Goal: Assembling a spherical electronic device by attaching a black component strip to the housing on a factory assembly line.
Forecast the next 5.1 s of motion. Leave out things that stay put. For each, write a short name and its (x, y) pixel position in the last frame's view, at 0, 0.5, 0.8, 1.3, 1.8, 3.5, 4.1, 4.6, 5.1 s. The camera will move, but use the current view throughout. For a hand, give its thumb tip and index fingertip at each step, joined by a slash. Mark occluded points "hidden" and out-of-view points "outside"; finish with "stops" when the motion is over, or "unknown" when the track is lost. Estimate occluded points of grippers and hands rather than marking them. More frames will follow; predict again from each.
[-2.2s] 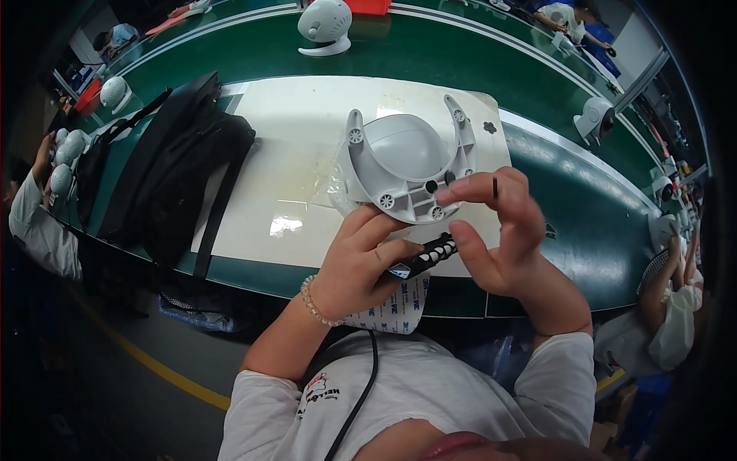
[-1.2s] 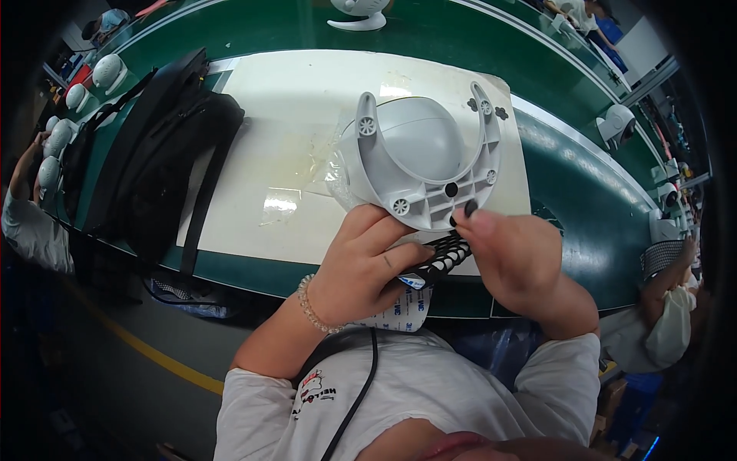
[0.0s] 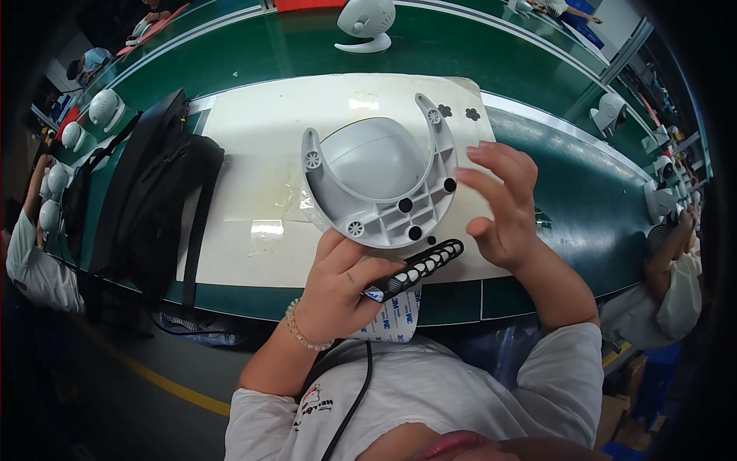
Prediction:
white spherical fan with crescent base: (378, 173) (379, 169) (379, 169) (379, 169) (379, 169) (336, 182) (360, 171) (361, 175) (362, 167)
sheet of black adhesive pads: (410, 274) (392, 280) (395, 267) (395, 282) (400, 276) (382, 274) (381, 274) (375, 280) (365, 277)
left hand: (376, 282)/(400, 260) (383, 282)/(384, 268) (381, 280)/(382, 265) (372, 288)/(390, 269) (370, 294)/(388, 271) (360, 282)/(364, 264) (357, 284)/(363, 266) (354, 281)/(363, 263) (345, 281)/(354, 261)
right hand: (462, 230)/(462, 176) (426, 285)/(429, 266) (429, 289)/(426, 294) (416, 298)/(431, 285) (412, 302)/(399, 312) (330, 156)/(313, 73) (431, 109)/(425, 96) (439, 124)/(434, 116) (429, 115)/(405, 123)

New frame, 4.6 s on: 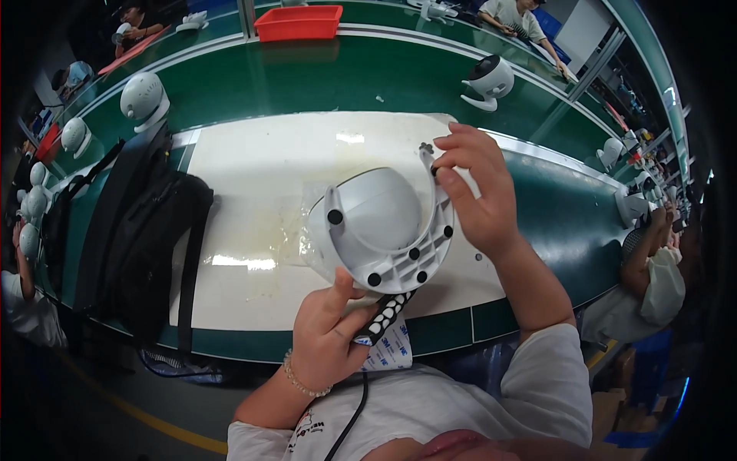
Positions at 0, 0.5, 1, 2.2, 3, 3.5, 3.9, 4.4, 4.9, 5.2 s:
white spherical fan with crescent base: (378, 224) (383, 216) (449, 59) (508, 118) stops
white spherical fan with crescent base: (488, 81) (488, 81) (488, 81) (511, 107) (393, 214) (367, 215) stops
sheet of black adhesive pads: (385, 320) (373, 318) (376, 321) (379, 313) (393, 301) (377, 302) (373, 313) (378, 312) (381, 325) (382, 312)
left hand: (363, 323)/(373, 306) (352, 323)/(362, 304) (355, 333)/(362, 315) (359, 331)/(365, 306) (386, 311)/(382, 291) (367, 310)/(361, 298) (371, 317)/(359, 317) (375, 316)/(369, 308) (383, 324)/(383, 309) (370, 318)/(367, 308)
right hand: (447, 168)/(443, 160) (440, 160)/(411, 166) (408, 86)/(404, 79) (520, 95)/(524, 98) (457, 227)/(438, 203) (403, 299)/(399, 281) (425, 304)/(424, 287) (422, 301)/(425, 300) (408, 360)/(405, 352) (419, 256)/(453, 211)

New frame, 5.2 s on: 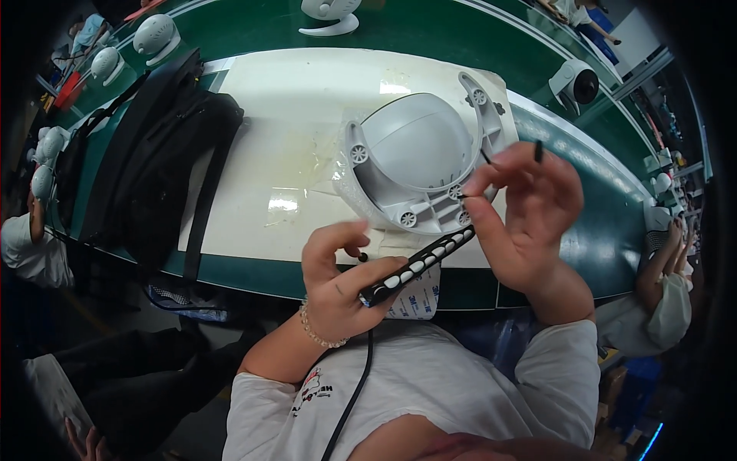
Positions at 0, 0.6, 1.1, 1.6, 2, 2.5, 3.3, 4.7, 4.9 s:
white spherical fan with crescent base: (419, 152) (432, 156) (433, 149) (431, 145) (430, 145) (429, 143) (426, 146) (439, 145) (438, 146)
sheet of black adhesive pads: (416, 269) (440, 264) (469, 286) (450, 257) (440, 255) (435, 253) (431, 255) (432, 254) (426, 260)
left hand: (400, 274)/(402, 260) (413, 267)/(434, 241) (449, 279)/(473, 274) (414, 265)/(443, 248) (418, 252)/(437, 235) (424, 246)/(433, 232) (420, 250)/(431, 236) (428, 266)/(412, 253) (426, 274)/(399, 258)
right hand: (472, 209)/(530, 156) (478, 241)/(492, 255) (509, 220)/(542, 185) (512, 196)/(576, 122) (488, 213)/(516, 125) (484, 218)/(527, 149) (497, 211)/(490, 160) (467, 261)/(487, 217) (468, 264)/(477, 238)

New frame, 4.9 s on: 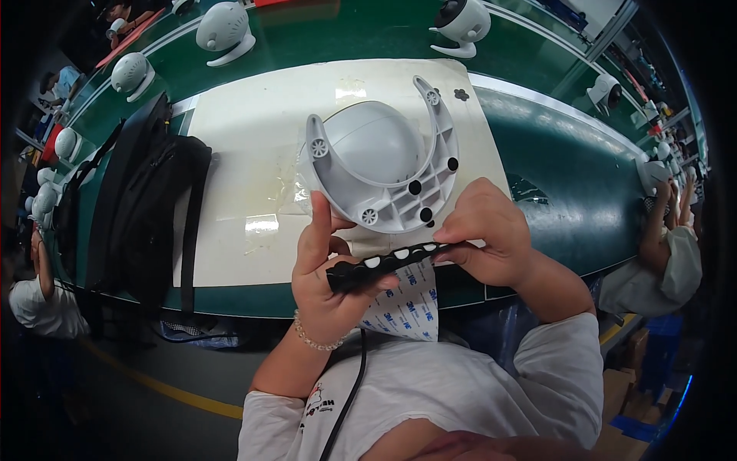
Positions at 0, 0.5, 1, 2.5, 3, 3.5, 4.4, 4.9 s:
white spherical fan with crescent base: (378, 156) (377, 156) (372, 159) (351, 168) (319, 172) (369, 162) (389, 145) (461, 16)
sheet of black adhesive pads: (391, 267) (396, 257) (402, 257) (405, 258) (401, 260) (404, 255) (383, 271) (348, 273)
left hand: (396, 280)/(368, 268) (397, 278)/(372, 266) (401, 271)/(382, 257) (405, 264)/(380, 257) (403, 264)/(380, 258) (403, 263)/(378, 254) (378, 284)/(357, 268) (350, 289)/(326, 272)
right hand: (435, 265)/(438, 238) (446, 258)/(462, 254) (437, 279)/(455, 282) (361, 157)/(348, 43) (343, 151)/(328, 52) (462, 91)/(457, 85) (441, 68)/(420, 80) (460, 57)/(461, 52)

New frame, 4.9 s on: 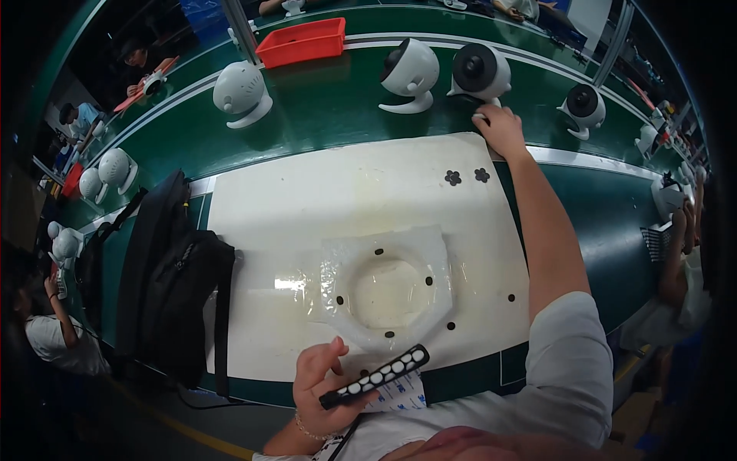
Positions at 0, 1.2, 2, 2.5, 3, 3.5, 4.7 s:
white spherical fan with crescent base: (480, 73) (501, 149) stops
white spherical fan with crescent base: (409, 73) (377, 277) (363, 273) stops
sheet of black adhesive pads: (377, 378) (364, 359) (358, 365) (363, 348) (360, 358) (387, 341) (395, 332)
left hand: (378, 390)/(356, 379) (361, 369)/(350, 346) (357, 367)/(345, 364) (358, 359)/(346, 355) (368, 362)/(356, 359) (384, 354)/(371, 348) (385, 336)/(379, 328)
right hand: (481, 119)/(482, 112) (431, 260)/(443, 207) (407, 363)/(400, 343) (403, 360)/(400, 352) (402, 373)/(398, 384) (412, 301)/(417, 264) (428, 317)/(447, 267)

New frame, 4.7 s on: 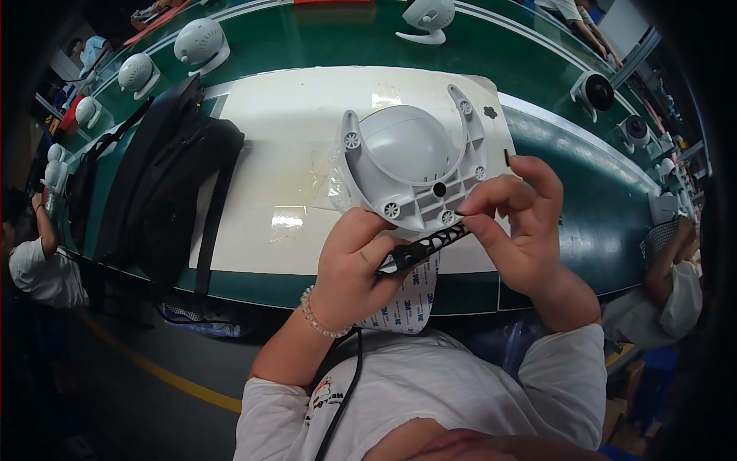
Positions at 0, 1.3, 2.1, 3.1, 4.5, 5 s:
white spherical fan with crescent base: (411, 159) (415, 168) (417, 168) (417, 168) (389, 176) (406, 170)
sheet of black adhesive pads: (420, 252) (425, 252) (410, 263) (412, 272) (426, 261) (423, 260)
left hand: (407, 258)/(405, 242) (410, 259)/(412, 239) (402, 265)/(409, 246) (404, 273)/(408, 258) (398, 275)/(403, 254) (397, 274)/(398, 254)
right hand: (471, 229)/(511, 154) (482, 189)/(480, 176) (435, 271)/(434, 260) (422, 314)/(422, 322) (390, 140)/(377, 57) (434, 164)/(415, 120)

